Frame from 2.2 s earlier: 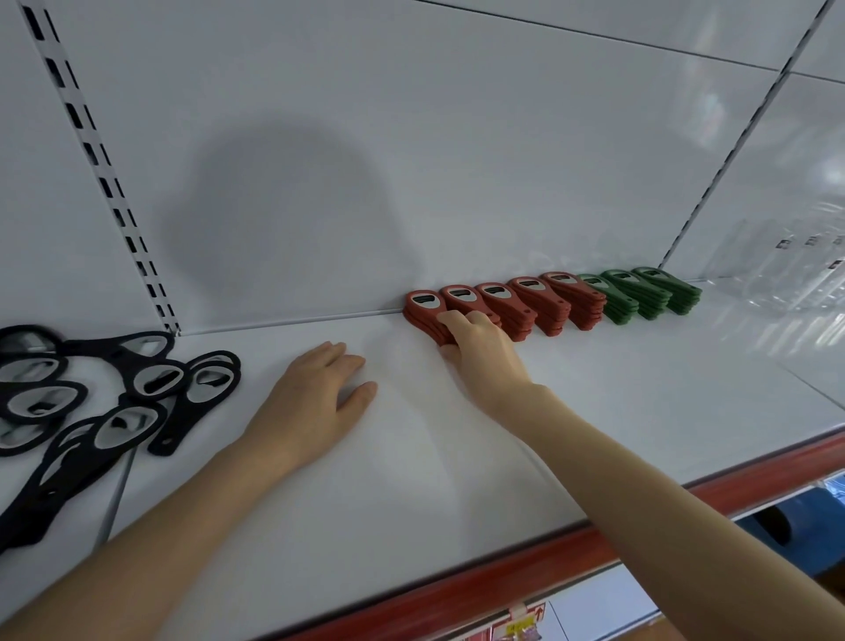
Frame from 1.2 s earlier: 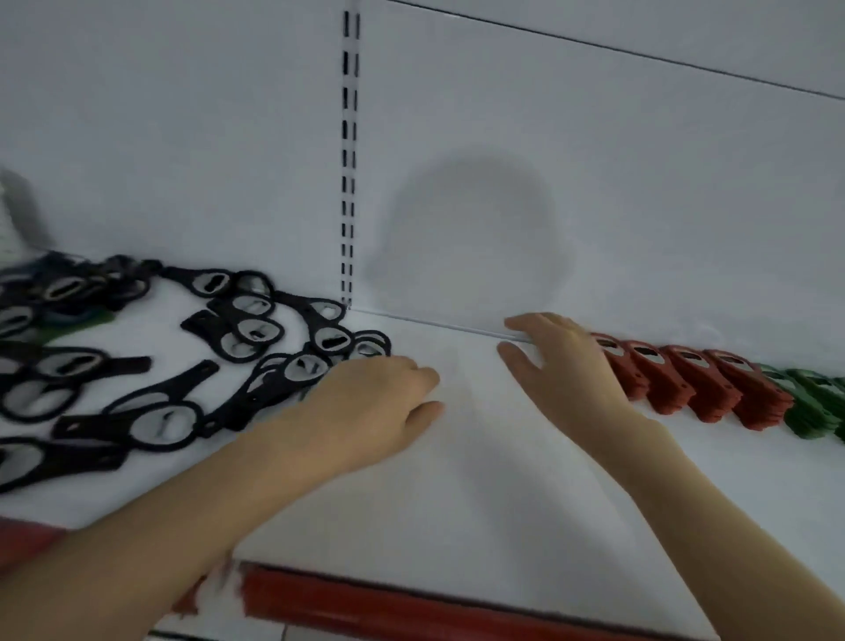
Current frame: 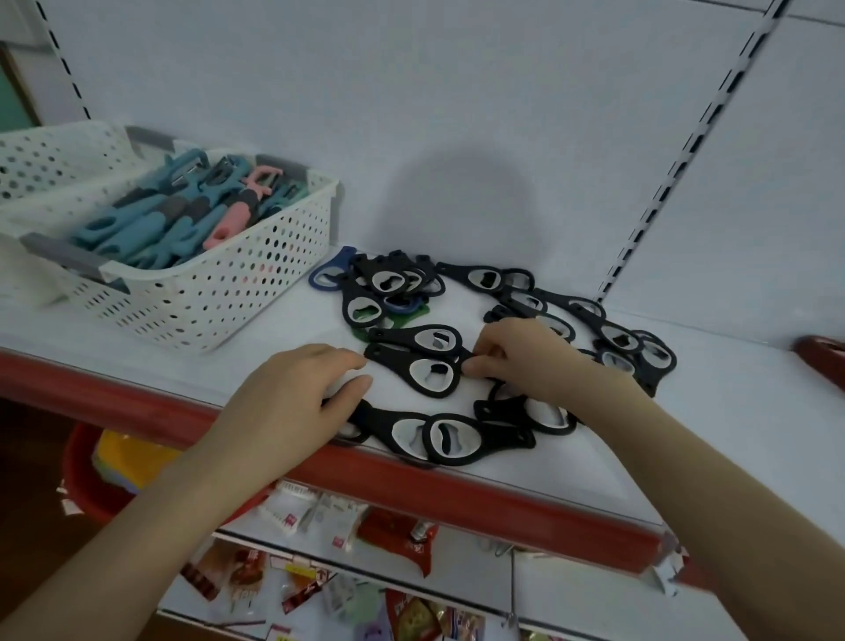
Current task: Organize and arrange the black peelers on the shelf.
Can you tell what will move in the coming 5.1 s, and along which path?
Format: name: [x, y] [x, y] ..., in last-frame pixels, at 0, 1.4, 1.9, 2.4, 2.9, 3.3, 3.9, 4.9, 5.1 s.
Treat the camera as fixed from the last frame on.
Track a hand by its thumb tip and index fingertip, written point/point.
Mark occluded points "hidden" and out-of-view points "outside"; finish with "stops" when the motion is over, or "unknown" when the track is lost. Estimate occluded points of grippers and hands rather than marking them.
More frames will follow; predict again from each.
stack of black peelers: hidden [351, 329] [427, 353] [444, 369] [405, 356] [465, 357] [430, 348] [417, 326] [388, 319]
left hand: [376, 376]/[370, 360] [362, 320]/[377, 294] [443, 297]/[464, 305] [457, 299]/[493, 311] [421, 317]/[433, 279] [471, 308]/[500, 324] [436, 314]/[443, 274] [420, 287]/[402, 249] [400, 290]/[379, 241]
right hand: [458, 362]/[470, 355] [405, 370]/[429, 343] [455, 314]/[438, 309] [469, 293]/[470, 302] [483, 401]/[471, 379] [483, 373]/[447, 344] [537, 336]/[528, 327] [444, 330]/[455, 339] [399, 325]/[403, 324]

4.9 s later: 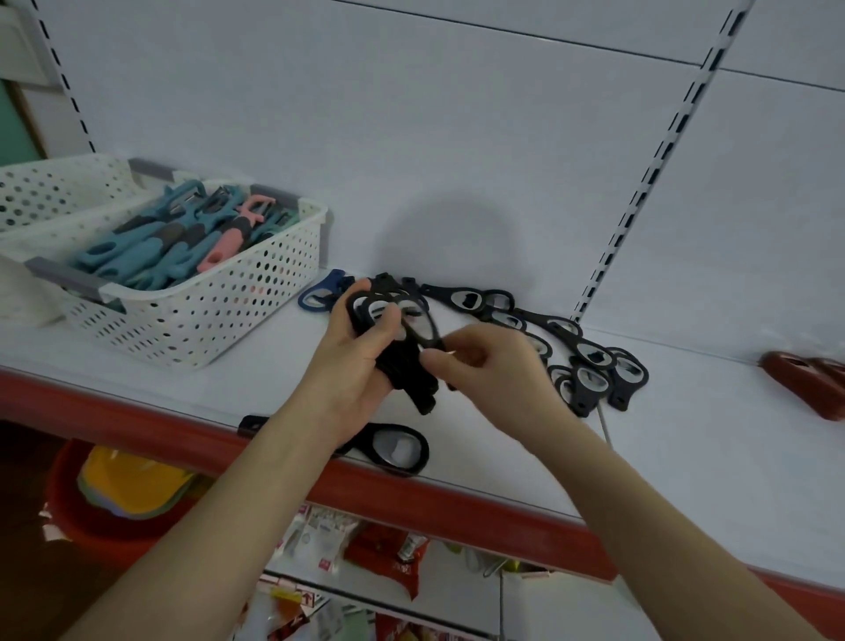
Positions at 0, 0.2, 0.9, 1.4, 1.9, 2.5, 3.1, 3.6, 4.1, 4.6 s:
stack of black peelers: [396, 344] [368, 337] [346, 361] [350, 381] [236, 367] [436, 377] [553, 308] [444, 377] [446, 395] [455, 408]
left hand: [399, 307]/[383, 273] [380, 310]/[361, 265] [359, 321]/[354, 282] [356, 341]/[369, 291] [252, 340]/[232, 286] [447, 338]/[463, 299] [578, 296]/[525, 242] [447, 382]/[430, 344] [430, 395]/[434, 342] [450, 415]/[464, 360]
right hand: [421, 347]/[432, 356] [377, 342]/[382, 342] [430, 344]/[415, 344] [348, 306]/[353, 319] [361, 405]/[371, 400] [446, 309]/[439, 311] [551, 324]/[537, 334] [455, 393]/[447, 355] [445, 426]/[460, 350] [448, 426]/[466, 352]

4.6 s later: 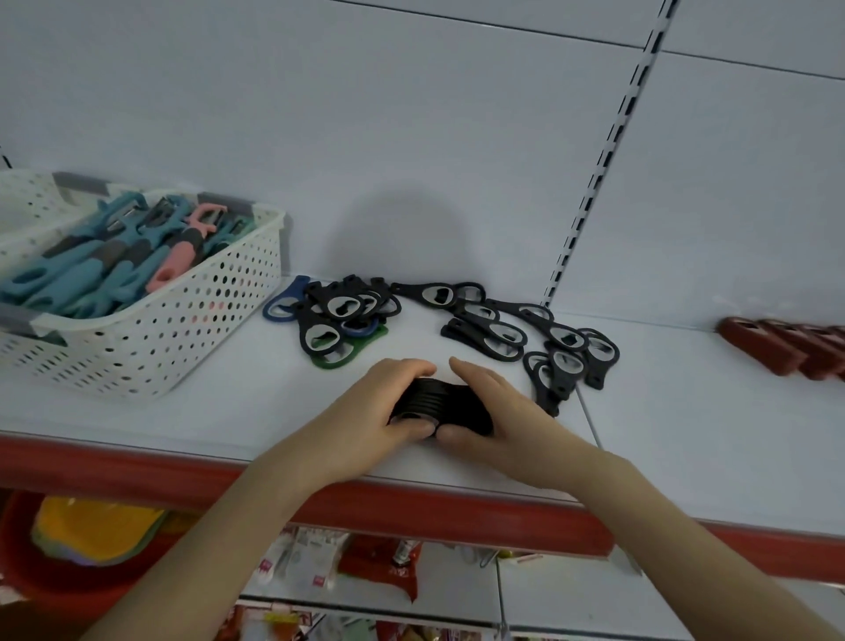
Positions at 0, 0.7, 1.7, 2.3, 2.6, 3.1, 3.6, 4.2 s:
stack of black peelers: [440, 406] [436, 401] [644, 353] [707, 369] [727, 367] [713, 342] [712, 330] [712, 330]
left hand: [436, 413]/[443, 356] [424, 408]/[416, 347] [630, 332]/[626, 323] [703, 343]/[697, 350] [691, 331]/[669, 330] [684, 387]/[648, 390] [683, 395]/[653, 394] [691, 392]/[657, 386]
right hand: [434, 426]/[445, 348] [453, 428]/[454, 368] [666, 383]/[678, 346] [719, 390]/[719, 372] [741, 384]/[761, 386] [734, 359]/[741, 362] [735, 347]/[734, 348] [734, 348]/[735, 348]

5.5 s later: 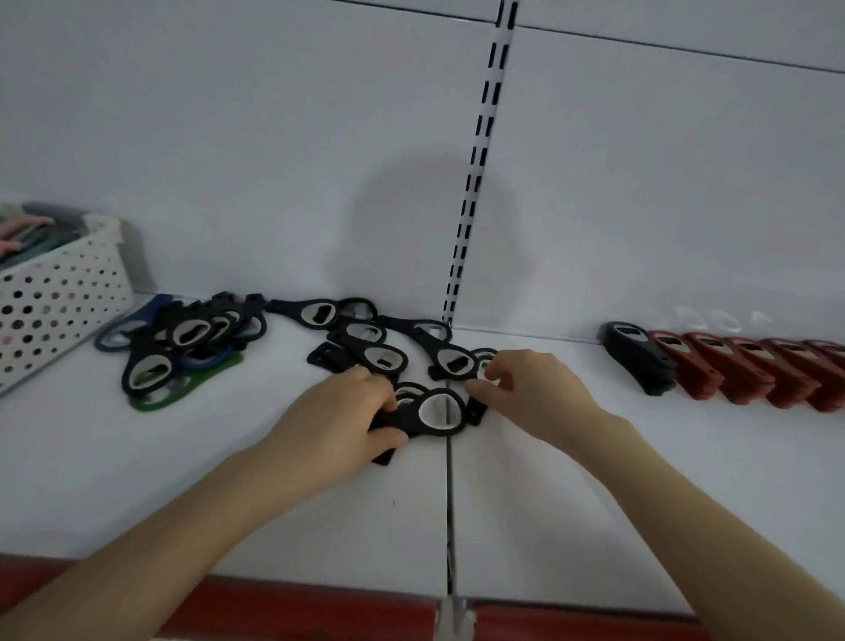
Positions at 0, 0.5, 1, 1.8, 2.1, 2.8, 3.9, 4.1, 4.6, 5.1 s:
stack of black peelers: [417, 414] [372, 345] [330, 332] [307, 389] [282, 369] [266, 357] [237, 339] [237, 334] [259, 354] [259, 347]
left hand: [414, 423]/[400, 401] [362, 360]/[390, 354] [354, 303]/[341, 324] [320, 394]/[344, 334] [290, 374]/[315, 315] [266, 333]/[289, 305] [260, 330]/[268, 295] [255, 319]/[256, 282] [284, 353]/[290, 315] [282, 342]/[284, 315]
right hand: [467, 374]/[485, 373] [483, 385]/[488, 376] [340, 363]/[319, 345] [348, 327]/[339, 332] [401, 430]/[437, 421] [381, 354]/[379, 356] [360, 377]/[371, 365] [392, 337]/[377, 334] [325, 317]/[343, 316] [387, 387]/[390, 380]

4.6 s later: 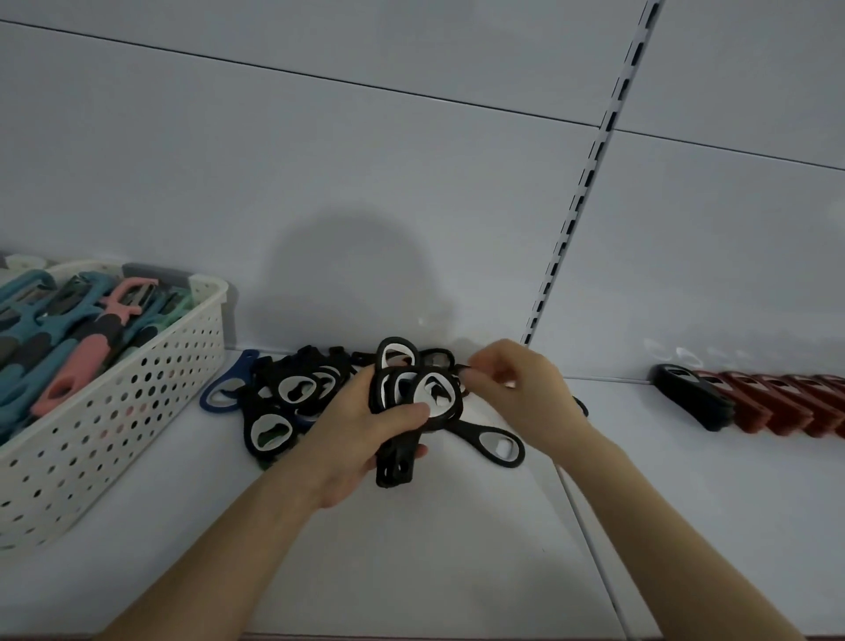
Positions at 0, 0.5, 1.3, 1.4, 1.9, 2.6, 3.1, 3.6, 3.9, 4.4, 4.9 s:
stack of black peelers: [403, 411] [393, 403] [442, 447] [450, 448] [454, 463] [444, 462] [445, 463] [451, 466] [468, 450] [482, 449] [477, 444]
left hand: [431, 409]/[427, 372] [418, 398]/[412, 371] [468, 471]/[458, 426] [472, 471]/[452, 438] [461, 483]/[438, 470] [443, 478]/[426, 402] [437, 459]/[427, 393] [442, 471]/[432, 443] [486, 458]/[477, 472] [488, 455]/[521, 471] [503, 485]/[502, 452]
right hand: [453, 373]/[468, 371] [502, 436]/[509, 430] [431, 385]/[428, 365] [443, 395]/[440, 384] [448, 430]/[458, 420] [443, 431]/[436, 411] [458, 427]/[442, 402] [466, 473]/[465, 427] [484, 412]/[475, 404] [483, 395]/[470, 369] [463, 401]/[456, 370]

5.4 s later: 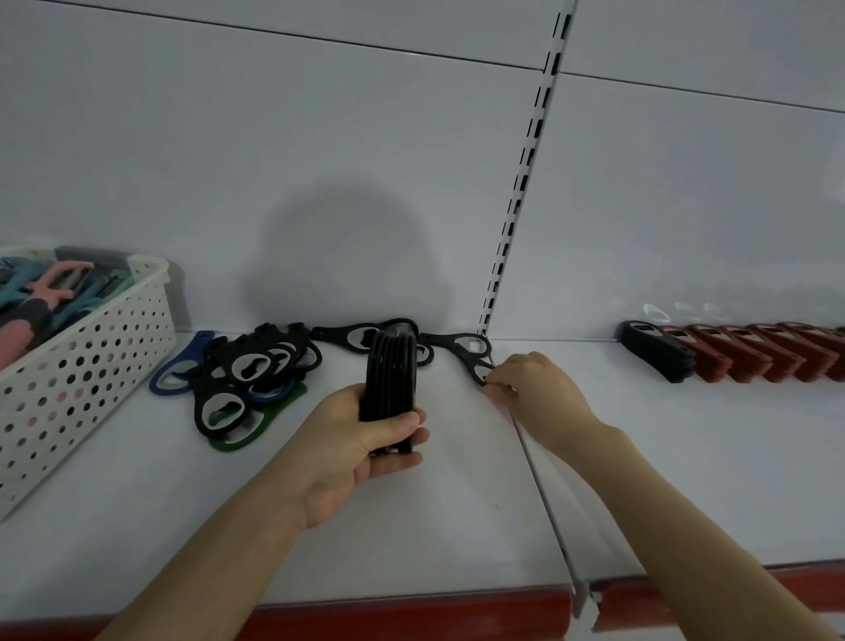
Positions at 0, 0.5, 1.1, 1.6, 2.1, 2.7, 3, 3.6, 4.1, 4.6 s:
stack of black peelers: [389, 390] [410, 397] [406, 414] [383, 419] [360, 438] [393, 415] [484, 404] [568, 388] [621, 383] [650, 391]
left hand: [420, 419]/[422, 398] [437, 443]/[435, 403] [436, 457]/[431, 410] [401, 466]/[422, 423] [383, 488]/[405, 453] [411, 478]/[436, 465] [476, 373]/[475, 380] [550, 350]/[541, 359] [605, 353]/[604, 361] [600, 390]/[579, 387]
right hand: [491, 376]/[491, 384] [454, 344]/[439, 348] [381, 360]/[379, 339] [366, 344]/[350, 326] [343, 370]/[335, 362] [424, 362]/[390, 342] [483, 376]/[464, 350] [568, 404]/[591, 387] [624, 407]/[655, 415] [662, 416]/[694, 428]

